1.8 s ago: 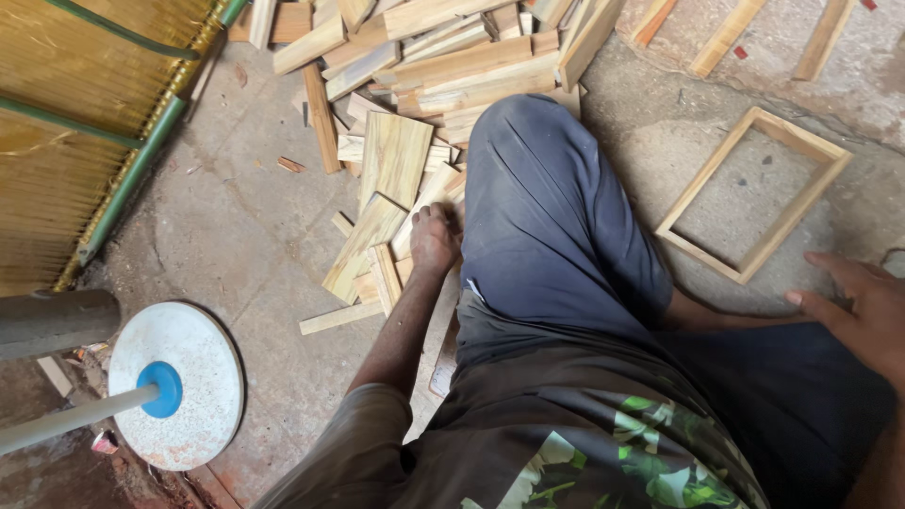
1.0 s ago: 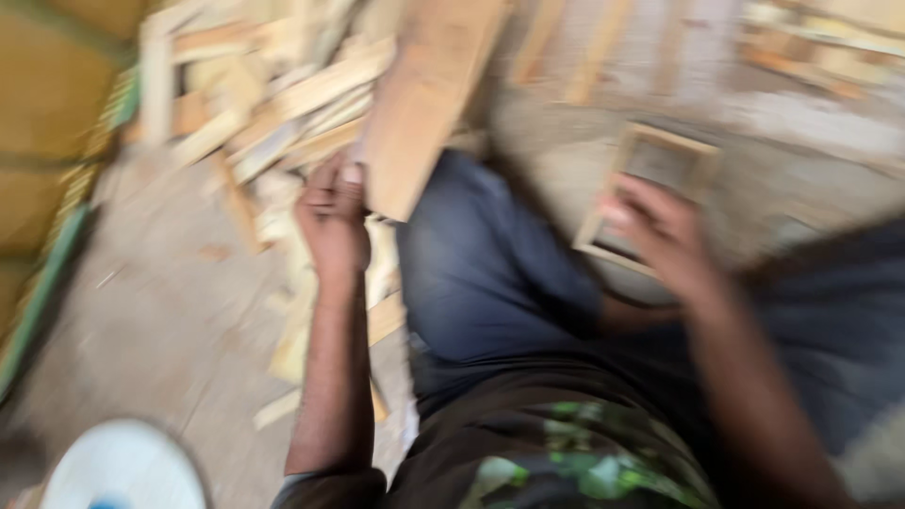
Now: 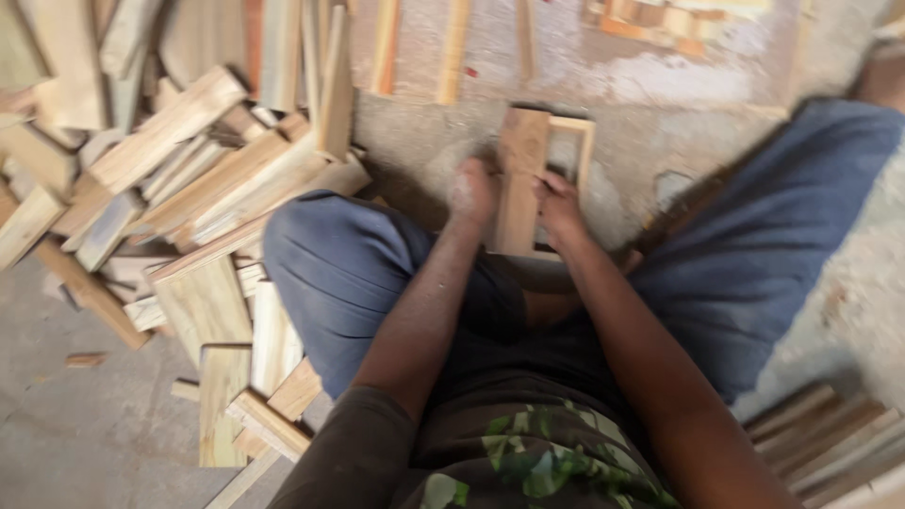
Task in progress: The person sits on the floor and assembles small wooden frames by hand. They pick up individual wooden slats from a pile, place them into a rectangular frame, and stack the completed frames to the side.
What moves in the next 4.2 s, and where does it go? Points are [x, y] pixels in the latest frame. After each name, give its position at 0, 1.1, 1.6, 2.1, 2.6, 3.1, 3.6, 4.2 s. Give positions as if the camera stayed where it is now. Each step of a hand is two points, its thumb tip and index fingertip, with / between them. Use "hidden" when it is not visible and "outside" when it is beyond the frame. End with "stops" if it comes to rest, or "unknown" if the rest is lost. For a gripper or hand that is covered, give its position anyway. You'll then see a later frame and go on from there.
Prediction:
wide brown plank with dark grain: [520, 181] [556, 175] [559, 147] [526, 184] stops
pale whitish slat: [280, 54] [327, 11] [400, 26] [622, 162] [578, 183] [564, 187] [566, 187] [572, 184]
left hand: [513, 178]/[503, 177] [479, 175]/[472, 170] [495, 174]/[487, 168] [506, 180]/[495, 172] [509, 181]/[498, 177] [510, 182]/[499, 177] [512, 181]/[501, 175] [433, 93]/[414, 88]
right hand: [539, 184]/[532, 181] [298, 101]/[343, 76] [424, 103]/[402, 82] [633, 169]/[597, 159] [583, 194]/[594, 179] [568, 203]/[583, 180] [567, 204]/[573, 208] [626, 229]/[638, 212]

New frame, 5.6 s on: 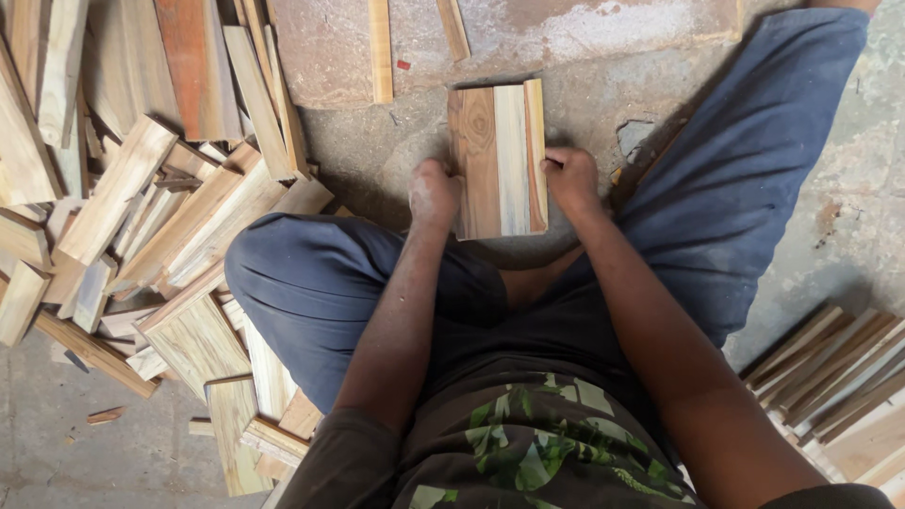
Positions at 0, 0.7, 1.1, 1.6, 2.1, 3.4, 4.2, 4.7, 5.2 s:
narrow strip with orange edge: [536, 156] [536, 155] [546, 149] [535, 156] [534, 158] [535, 163] outside hidden hidden
left hand: [457, 175]/[444, 166] [462, 175]/[446, 171] [460, 176]/[443, 171] [460, 177]/[443, 172] [461, 177]/[442, 170] [465, 182]/[444, 173] [470, 178]/[450, 181] [474, 177]/[454, 182] [477, 168]/[459, 174]
right hand: [544, 162]/[545, 151] [537, 166]/[544, 169] [540, 164]/[552, 164] [542, 162]/[546, 162] [539, 169]/[546, 172] [540, 175]/[550, 178] [630, 3]/outside outside outside

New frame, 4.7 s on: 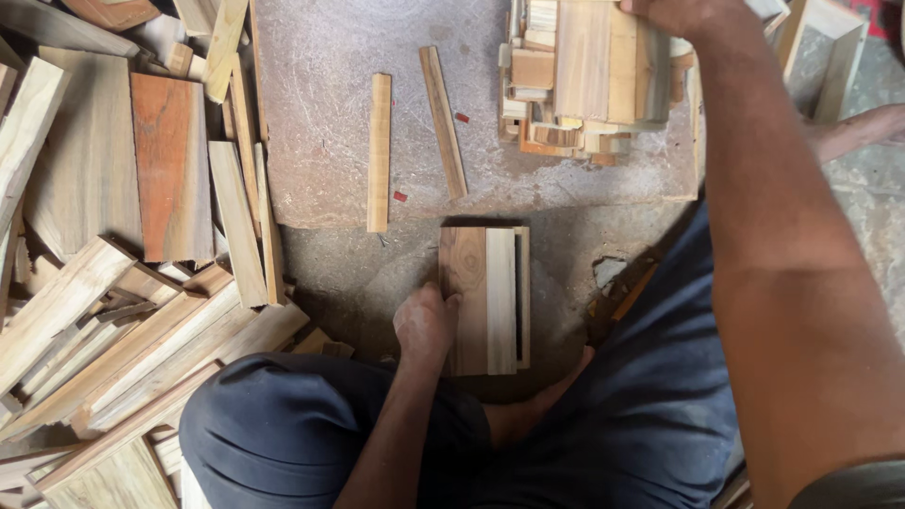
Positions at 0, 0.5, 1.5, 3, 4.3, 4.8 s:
wide brown plank with dark grain: [464, 297] [469, 292] [467, 291] [500, 257] hidden hidden
pale whitish slat: [501, 300] [501, 300] [563, 314] hidden hidden [511, 43]
narrow strip with orange edge: hidden hidden [586, 311] hidden hidden [604, 7]
left hand: [458, 299]/[437, 302] [460, 290]/[441, 294] [467, 290]/[451, 284] [490, 277]/[483, 268] [519, 302]/[519, 271] [521, 307]/[524, 279]
right hand: [624, 4]/outside [565, 113]/[590, 114] [604, 282]/[549, 271] [569, 61]/[606, 7] unknown

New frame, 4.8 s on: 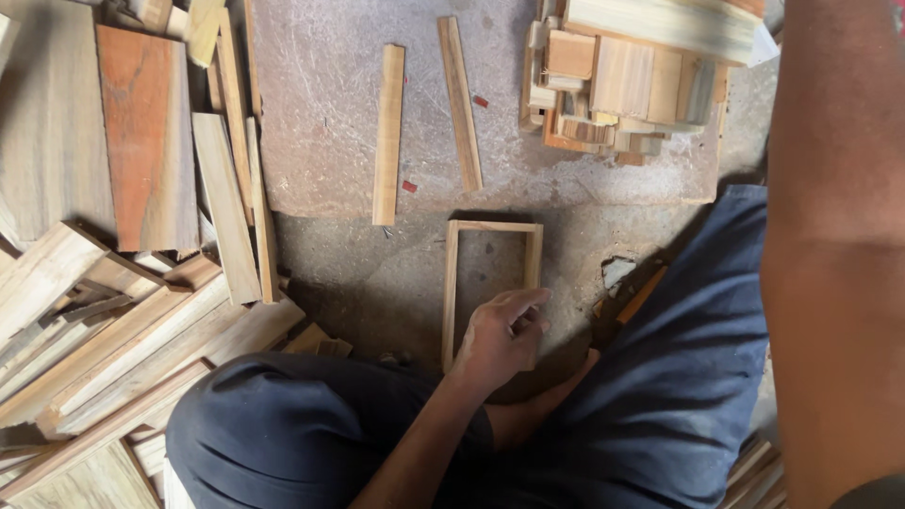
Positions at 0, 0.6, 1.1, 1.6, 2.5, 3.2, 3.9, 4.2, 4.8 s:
wide brown plank with dark grain: hidden [678, 10] hidden hidden hidden hidden hidden hidden [600, 4]
wide cream plank: outside outside outside outside outside [400, 325] [475, 290] [466, 295] [467, 305]
left hand: [541, 327]/[544, 297] [539, 329]/[540, 297] [499, 312]/[502, 299] [175, 320]/[173, 317] outside [332, 384]/[352, 372] [449, 284]/[441, 288] [447, 293]/[442, 291] [441, 296]/[438, 292]

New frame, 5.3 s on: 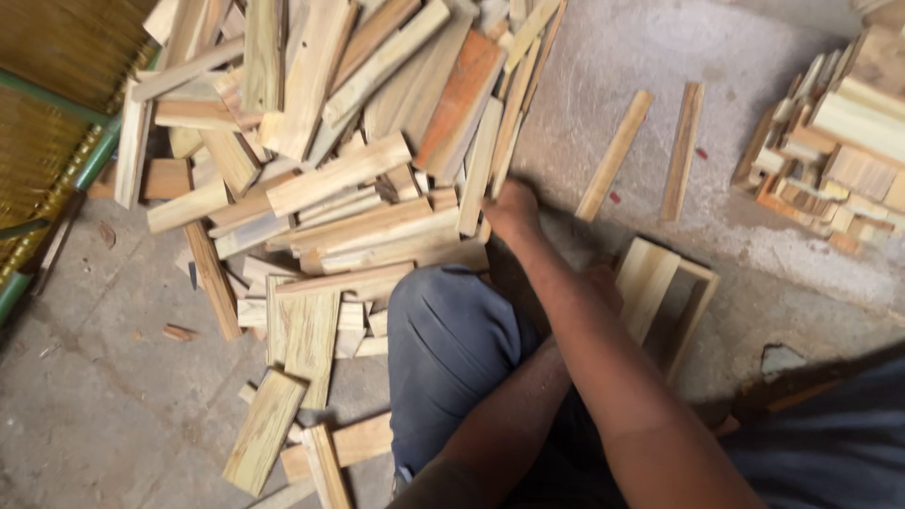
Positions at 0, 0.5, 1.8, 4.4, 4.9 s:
wide cream plank: [641, 290] [633, 291] [635, 324] [630, 245] [635, 285]
pale plank with orange patch: [502, 170] [517, 189] [674, 334] [590, 226] [590, 226]
light tan plank: [338, 174] [338, 174] [338, 174] [631, 269] [655, 294]
left hand: [612, 282]/[610, 274] [616, 285]/[613, 273] [603, 287]/[596, 280] [638, 257]/[639, 253] [624, 261]/[628, 261]
right hand: [480, 194]/[496, 195] [526, 203]/[533, 189] [673, 345]/[669, 336] [730, 317]/[733, 314] [681, 333]/[676, 325]

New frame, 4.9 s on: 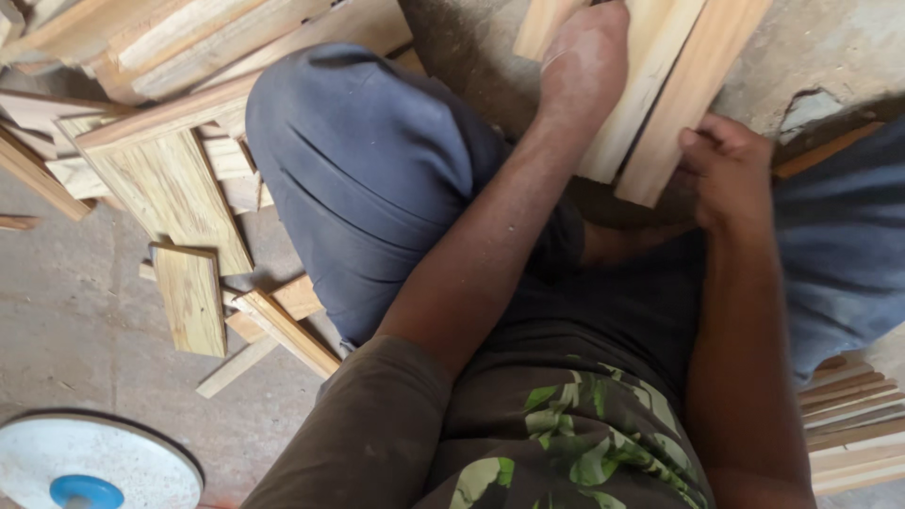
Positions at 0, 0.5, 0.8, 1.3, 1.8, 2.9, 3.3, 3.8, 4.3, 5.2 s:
wide cream plank: [639, 78] [642, 75] [621, 110] [626, 102] [659, 98] [631, 115] [631, 115] [631, 115] [604, 77] [606, 83]
light tan plank: [690, 99] [690, 94] [670, 124] [693, 127] [730, 123] [715, 132] stops
narrow yellowish strip: outside outside outside outside outside outside outside outside [722, 106] [704, 93]
left hand: [610, 33]/[616, 30] [602, 50]/[597, 43] [579, 66]/[570, 65] [570, 71]/[554, 61] [581, 77]/[561, 71] outside outside [738, 228]/[734, 175] [579, 65]/[553, 63] [585, 66]/[559, 51]
right hand: [688, 132]/[681, 121] [668, 132]/[659, 130] [651, 138]/[654, 138] [658, 130]/[663, 120] [666, 127]/[672, 119] [655, 137]/[658, 132] [682, 122]/[689, 109] [863, 114]/[844, 100] [714, 125]/[718, 109] [693, 104]/[694, 100]

